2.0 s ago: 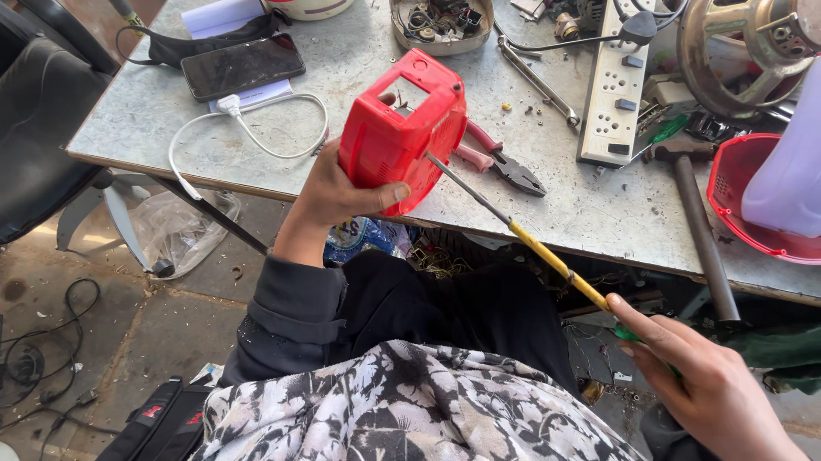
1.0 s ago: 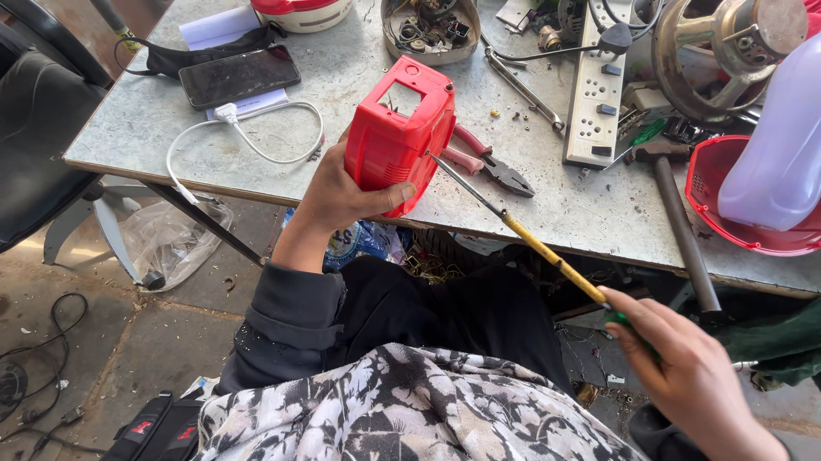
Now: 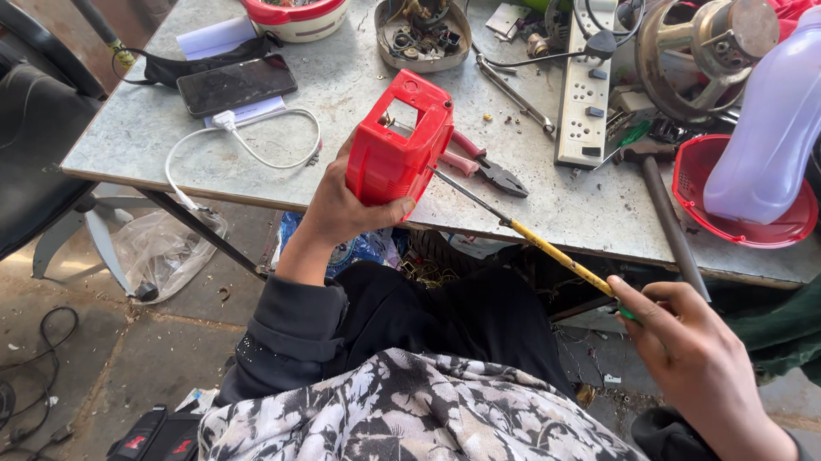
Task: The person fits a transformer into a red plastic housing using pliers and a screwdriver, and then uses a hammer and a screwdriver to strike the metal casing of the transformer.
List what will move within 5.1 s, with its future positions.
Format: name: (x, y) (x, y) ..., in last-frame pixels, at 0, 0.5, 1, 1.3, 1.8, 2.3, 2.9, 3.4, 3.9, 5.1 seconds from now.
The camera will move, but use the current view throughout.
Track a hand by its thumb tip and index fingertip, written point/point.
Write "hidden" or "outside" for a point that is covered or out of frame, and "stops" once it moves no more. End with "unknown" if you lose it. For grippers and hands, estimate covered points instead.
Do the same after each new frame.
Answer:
red plastic housing: (399, 143) (394, 141) (391, 142) (398, 143) (404, 142) (406, 142) (409, 139) (391, 139) (379, 134) (376, 148)
long yellow screwdriver with green handle: (566, 260) (568, 257) (572, 249) (572, 262) (569, 269) (563, 283) (567, 268) (550, 250) (539, 220) (561, 229)
left hand: (408, 207)/(403, 161) (406, 204)/(396, 155) (405, 202)/(394, 152) (408, 207)/(403, 164) (415, 207)/(412, 167) (419, 207)/(413, 168) (417, 204)/(418, 176) (331, 130)/(369, 130) (369, 115)/(381, 110) (372, 147)/(382, 137)
right hand: (624, 328)/(618, 282) (616, 323)/(609, 276) (628, 317)/(621, 270) (621, 323)/(619, 279) (611, 335)/(606, 282) (625, 350)/(597, 315) (616, 345)/(609, 286) (599, 318)/(589, 276) (596, 286)/(584, 251) (643, 289)/(629, 241)

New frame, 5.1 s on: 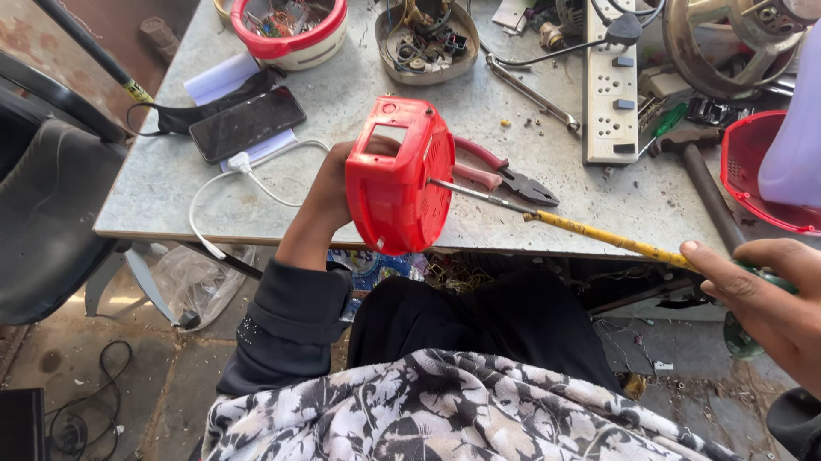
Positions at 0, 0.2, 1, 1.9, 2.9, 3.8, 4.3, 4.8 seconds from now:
red plastic housing: (399, 174) (410, 175) (411, 176) (416, 176) (405, 177) stops
long yellow screwdriver with green handle: (605, 237) (616, 249) (636, 242) (636, 244) (618, 255) (617, 264) (630, 244) (619, 263)
left hand: (394, 174)/(403, 162) (414, 186)/(415, 166) (421, 188)/(421, 168) (427, 189)/(428, 166) (411, 188)/(416, 167) stops
right hand: (707, 297)/(687, 246) (709, 313)/(698, 261) (714, 293)/(710, 252) (725, 309)/(701, 252) (702, 317)/(694, 271) (698, 313)/(689, 275) (705, 302)/(698, 256) (715, 331)/(675, 273)

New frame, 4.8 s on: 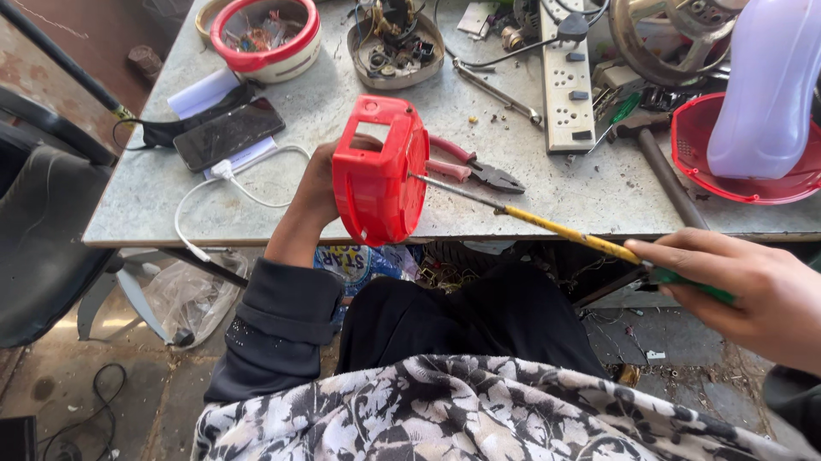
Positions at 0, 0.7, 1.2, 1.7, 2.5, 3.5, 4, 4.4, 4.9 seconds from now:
long yellow screwdriver with green handle: (581, 238) (587, 236) (578, 224) (581, 219) (591, 212) (554, 162) (554, 162) (549, 158) (573, 154)
left hand: (387, 179)/(389, 161) (392, 186)/(395, 163) (384, 182)/(387, 162) (384, 184)/(387, 165) (387, 181)/(388, 163) (410, 183)/(406, 160) (406, 186)/(402, 163) (375, 176)/(372, 153) (392, 176)/(388, 153)
right hand: (673, 295)/(633, 244) (667, 280)/(654, 257) (660, 277)/(649, 232) (672, 272)/(650, 227) (673, 248)/(663, 217) (438, 170)/(433, 165) (429, 177)/(430, 166) (532, 174)/(541, 149) (602, 183)/(601, 170)

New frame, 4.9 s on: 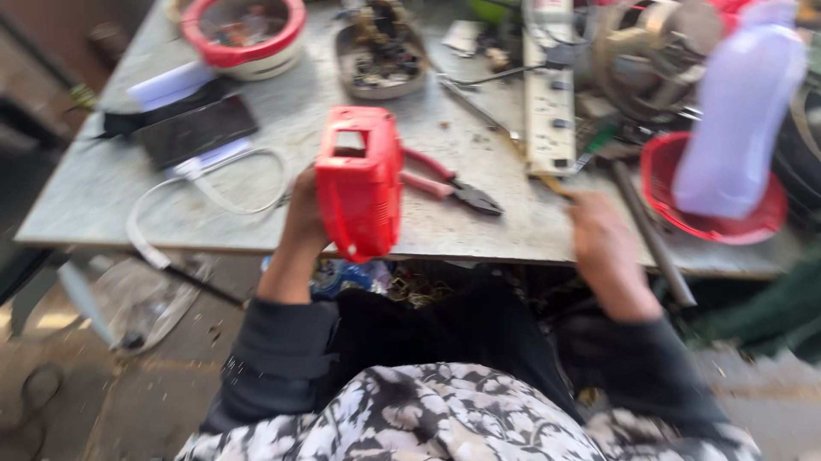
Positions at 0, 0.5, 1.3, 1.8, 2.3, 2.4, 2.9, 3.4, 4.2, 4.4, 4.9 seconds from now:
red plastic housing: (361, 183) (370, 175) (374, 175) (378, 172) (387, 172) (389, 172) (389, 169) (376, 170) stops
long yellow screwdriver with green handle: (549, 182) (535, 269) (542, 261) (551, 253) (577, 242) (582, 236) (575, 250) (572, 231) (576, 216) stops
left hand: (368, 191)/(365, 167) (377, 187)/(376, 167) (380, 185)/(380, 167) (382, 185)/(384, 169) (390, 179)/(393, 167) (393, 178)/(395, 168) (392, 171)/(394, 161) (378, 170)/(380, 159) (381, 164)/(383, 157) (381, 163)/(384, 157) (375, 159)/(378, 154)
right hand: (574, 212)/(573, 199) (588, 325)/(564, 286) (595, 316)/(576, 272) (607, 306)/(586, 264) (641, 289)/(629, 250) (650, 283)/(643, 245) (640, 304)/(625, 257) (632, 269)/(634, 237) (646, 254)/(645, 230) (641, 246)/(638, 214) (645, 249)/(622, 217)

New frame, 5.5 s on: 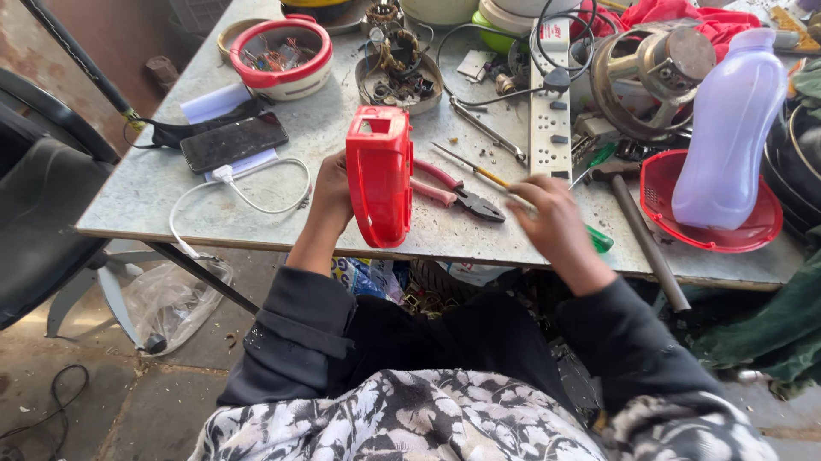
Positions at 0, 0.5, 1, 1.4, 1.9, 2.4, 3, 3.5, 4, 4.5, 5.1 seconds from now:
red plastic housing: (380, 175) (374, 180) (373, 181) (376, 178) (394, 170) (402, 170) (403, 169) (412, 171) stops
long yellow screwdriver with green handle: (520, 196) (522, 205) (522, 205) (523, 207) (537, 242) (547, 253) (552, 251) (580, 247) (594, 237) (589, 212) (598, 226)
left hand: (386, 170)/(386, 162) (374, 176)/(376, 173) (373, 180)/(373, 173) (380, 177)/(376, 157) (399, 169)/(397, 145) (406, 171)/(408, 159) (408, 168)/(408, 158) (424, 174)/(427, 159) (437, 180)/(439, 161) (421, 170)/(430, 155) (423, 178)/(426, 160)
right hand: (504, 205)/(507, 192) (409, 171)/(405, 170) (451, 200)/(453, 182) (547, 234)/(546, 204) (590, 299)/(573, 265) (603, 304)/(585, 274) (608, 305)/(593, 269) (652, 289)/(622, 260) (676, 285)/(657, 235) (675, 263)/(683, 219) (695, 271)/(679, 239)

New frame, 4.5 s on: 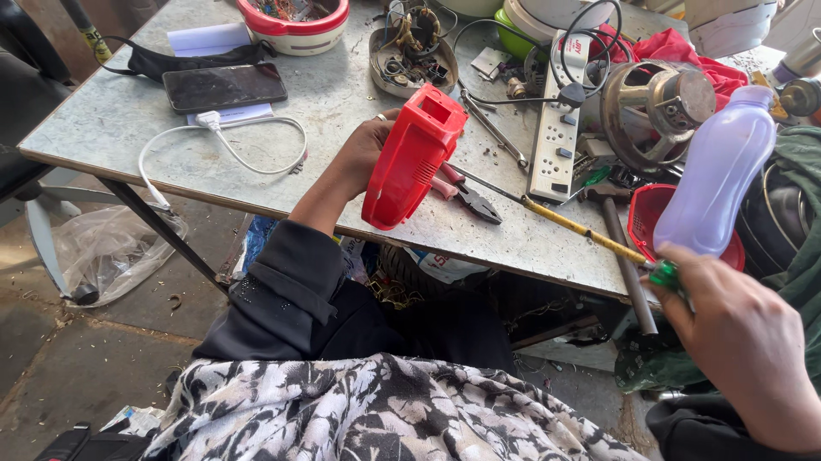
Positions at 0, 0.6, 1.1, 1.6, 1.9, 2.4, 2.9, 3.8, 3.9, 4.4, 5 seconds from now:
red plastic housing: (412, 156) (413, 159) (433, 165) (435, 143) (433, 146) (422, 141) (436, 121) (449, 125) stops
long yellow screwdriver with green handle: (589, 233) (590, 247) (608, 261) (547, 225) (536, 210) (496, 202) stops
metal transformer with yellow wires: hidden hidden hidden (374, 177) (371, 184) (375, 189) (352, 176) (348, 171) (364, 171) stops
black smartphone: (224, 87) (224, 87) (224, 87) (224, 87) (224, 87) (224, 87) (224, 87) (224, 87) (224, 87) (252, 108) (305, 99)
left hand: (428, 160)/(438, 146) (425, 168)/(431, 150) (425, 161)/(426, 156) (382, 147)/(385, 152) (379, 165)/(379, 164) (399, 205)/(393, 189) (365, 197)/(356, 171) (371, 202)/(336, 149) (379, 202)/(346, 152) (227, 109)/(184, 100) (378, 215)/(331, 138)
right hand: (653, 293)/(667, 253) (665, 304)/(654, 271) (691, 320)/(676, 288) (597, 277)/(582, 260) (567, 258)/(562, 238) (485, 215)/(510, 168) (472, 138)/(493, 110) (461, 176)/(470, 134) stops

